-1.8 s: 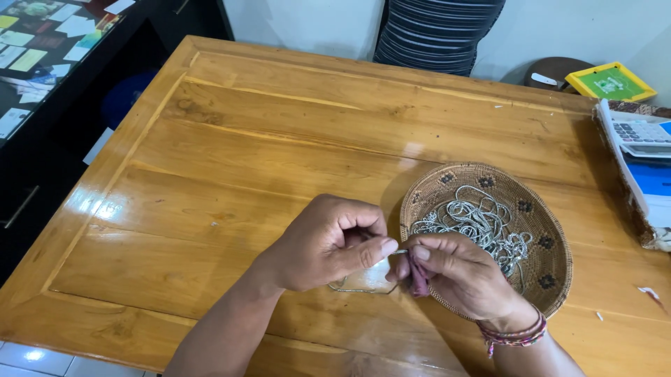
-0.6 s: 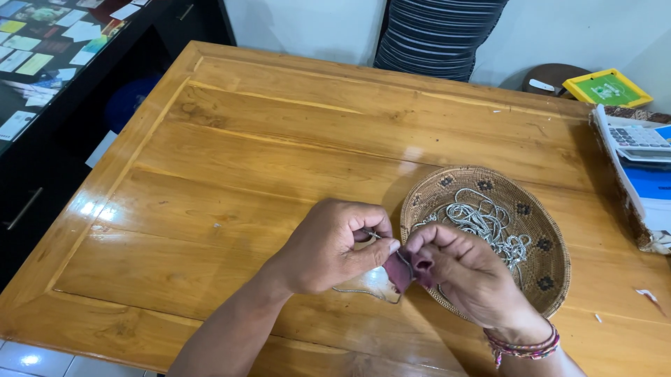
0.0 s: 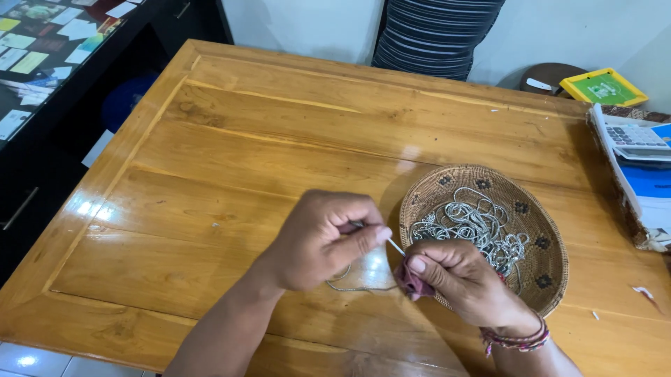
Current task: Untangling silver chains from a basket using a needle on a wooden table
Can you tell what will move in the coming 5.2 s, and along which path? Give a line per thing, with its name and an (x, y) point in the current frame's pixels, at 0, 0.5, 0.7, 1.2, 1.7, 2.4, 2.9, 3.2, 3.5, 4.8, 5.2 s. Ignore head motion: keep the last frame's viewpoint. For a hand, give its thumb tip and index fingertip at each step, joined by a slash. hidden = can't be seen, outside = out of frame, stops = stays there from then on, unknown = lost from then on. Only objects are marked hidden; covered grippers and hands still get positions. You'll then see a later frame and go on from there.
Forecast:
thin silver chain: (394, 246) (402, 260) (417, 273) (413, 249) (397, 236) (392, 239) (378, 233) (385, 237) (397, 220) (399, 308) (425, 259)
small maroon cloth: (412, 279) (425, 293) (422, 300) (427, 281) (428, 265) hidden hidden hidden (403, 231) (431, 277) (444, 295)
left hand: (391, 234)/(374, 246) (397, 248)/(376, 258) (420, 266)/(404, 272) (408, 231)/(390, 242) (389, 206)/(365, 227) (426, 243)/(409, 250) (397, 228)/(363, 246) (406, 237)/(377, 254) (383, 213)/(349, 238) (429, 255)/(393, 269) (418, 251)/(373, 265)
right hand: (410, 262)/(414, 292) (422, 274)/(407, 294) (434, 283)/(424, 309) (433, 265)/(411, 278) (438, 250)/(422, 274) (428, 240)/(419, 223) (418, 232)/(411, 224) (409, 244)/(409, 234) (412, 232)/(401, 223) (437, 256)/(430, 289) (441, 272)/(450, 310)

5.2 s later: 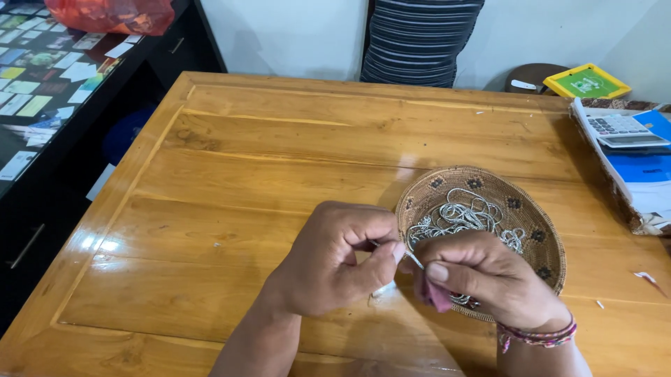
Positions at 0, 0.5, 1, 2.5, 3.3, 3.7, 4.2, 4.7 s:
thin silver chain: (412, 257) (401, 256) (400, 252) (428, 255) (423, 253) (428, 252) (430, 254) (433, 257)
small maroon cloth: (434, 290) (435, 291) (438, 289) (437, 276) (436, 277) (438, 272) (469, 260) (472, 267)
left hand: (403, 248)/(363, 266) (387, 241)/(347, 259) (381, 235)/(369, 252) (421, 248)/(410, 266) (405, 248)/(410, 266) (413, 253)/(413, 266) (422, 260)/(422, 266) (419, 260)/(404, 280)
right hand: (429, 268)/(442, 306) (428, 268)/(438, 303) (430, 271)/(439, 304) (442, 262)/(443, 291) (439, 262)/(438, 290) (444, 257)/(439, 279) (437, 256)/(447, 272) (430, 258)/(454, 278)

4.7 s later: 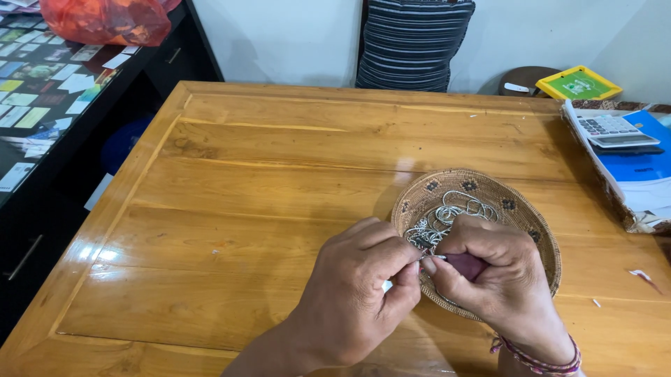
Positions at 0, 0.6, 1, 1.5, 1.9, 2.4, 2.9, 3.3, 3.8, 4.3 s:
thin silver chain: (426, 257) (418, 257) (417, 251) (419, 241) (425, 249) (431, 242) (412, 241) (410, 242) (412, 258) (412, 286)
small maroon cloth: (464, 266) (466, 261) (463, 259) (443, 255) (464, 249) (466, 254) (433, 253) (419, 257) (425, 275) (429, 309)
left hand: (412, 260)/(397, 279) (404, 261)/(409, 276) (404, 248)/(403, 271) (407, 239)/(389, 264) (410, 260)/(420, 266) (413, 254)/(414, 264) (401, 246)/(399, 256) (400, 242)/(400, 254) (407, 258)/(376, 277) (402, 281)/(410, 287)
right hand: (423, 258)/(447, 277) (430, 259)/(456, 281) (427, 255)/(445, 276) (442, 242)/(425, 252) (435, 248)/(426, 242) (424, 246)/(431, 238) (437, 239)/(409, 230) (424, 251)/(422, 240) (423, 265)/(417, 273) (423, 290)/(427, 309)

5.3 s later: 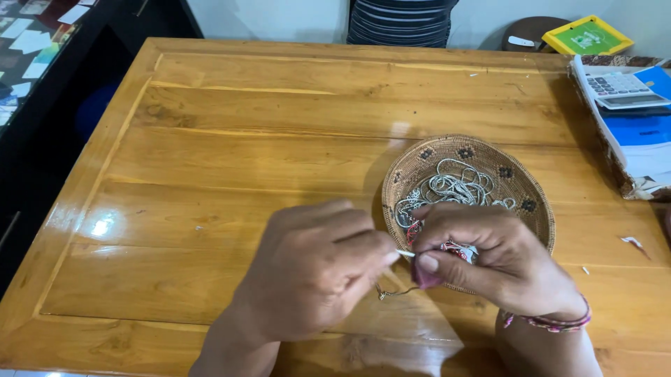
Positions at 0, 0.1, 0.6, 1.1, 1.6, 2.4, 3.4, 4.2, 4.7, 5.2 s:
thin silver chain: (405, 253) (402, 243) (415, 235) (415, 223) (419, 230) (430, 243) (426, 255) (414, 257) (422, 254) (428, 252)
small maroon cloth: (424, 273) (434, 264) (443, 252) (436, 257) (442, 248) (454, 259) (438, 270) (432, 272) (437, 271) (459, 267)
left hand: (392, 246)/(380, 261) (378, 233)/(368, 246) (391, 235)/(391, 246) (398, 234)/(382, 257) (394, 247)/(385, 263) (414, 240)/(405, 252) (424, 256)/(409, 262) (416, 261)/(408, 265) (412, 251)/(408, 255) (410, 251)/(401, 254)
right hand: (420, 261)/(425, 279) (435, 248)/(438, 269) (445, 240)/(443, 249) (438, 253)/(439, 252) (449, 239)/(437, 240) (456, 254)/(450, 250) (437, 264)/(436, 269) (428, 265)/(432, 268) (441, 268)/(436, 270) (462, 260)/(455, 258)

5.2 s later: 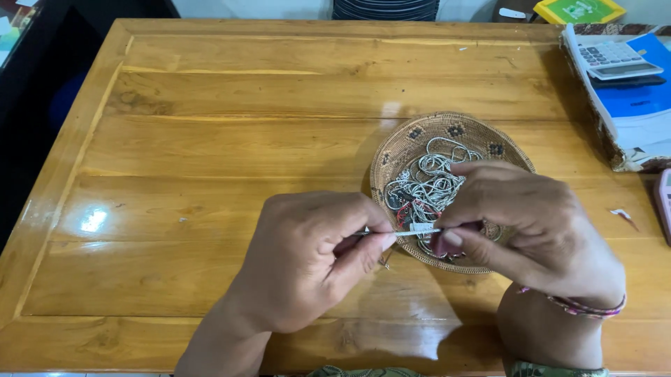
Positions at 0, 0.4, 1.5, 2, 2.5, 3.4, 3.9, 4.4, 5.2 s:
thin silver chain: (413, 232) (404, 237) (396, 242) (393, 230) (399, 240) (395, 243) (386, 240) (376, 227) (375, 224)
small maroon cloth: (446, 246) (430, 254) (407, 261) (405, 249) (418, 263) (422, 267) (425, 262) (423, 252) (388, 234)
left hand: (393, 232)/(384, 235) (389, 233)/(380, 243) (393, 236)/(382, 244) (393, 236)/(373, 235) (396, 237)/(389, 242) (388, 238)/(383, 245) (369, 236)/(364, 241) (346, 223)/(346, 229) (380, 225)/(370, 248)
right hand: (449, 239)/(442, 237) (430, 251)/(426, 252) (407, 252)/(406, 263) (404, 240)/(399, 239) (413, 248)/(414, 264) (415, 251)/(422, 272) (414, 245)/(427, 269) (417, 235)/(418, 250) (394, 227)/(393, 215)

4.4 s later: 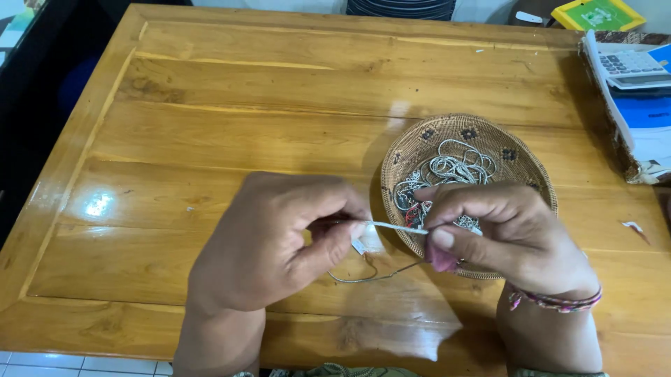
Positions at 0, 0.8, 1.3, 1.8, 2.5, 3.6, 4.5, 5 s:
thin silver chain: (394, 227) (391, 224) (383, 264) (400, 234) (397, 267) (392, 219) (417, 219) (413, 228)
small maroon cloth: (440, 256) (403, 235) (404, 238) (419, 242) (420, 258) (441, 236) (455, 246) (459, 252)
left hand: (365, 221)/(364, 228) (399, 226)/(387, 249) (397, 232)/(367, 254) (389, 230)/(384, 242) (399, 234)/(368, 263) (381, 226)/(385, 204) (400, 215)/(391, 226) (400, 222)/(388, 233)
right hand: (435, 237)/(434, 253) (409, 228)/(409, 216) (410, 239)/(410, 231) (424, 238)/(421, 246) (418, 244)/(421, 262) (438, 217)/(434, 238) (453, 226)/(456, 248) (459, 231)/(453, 256)

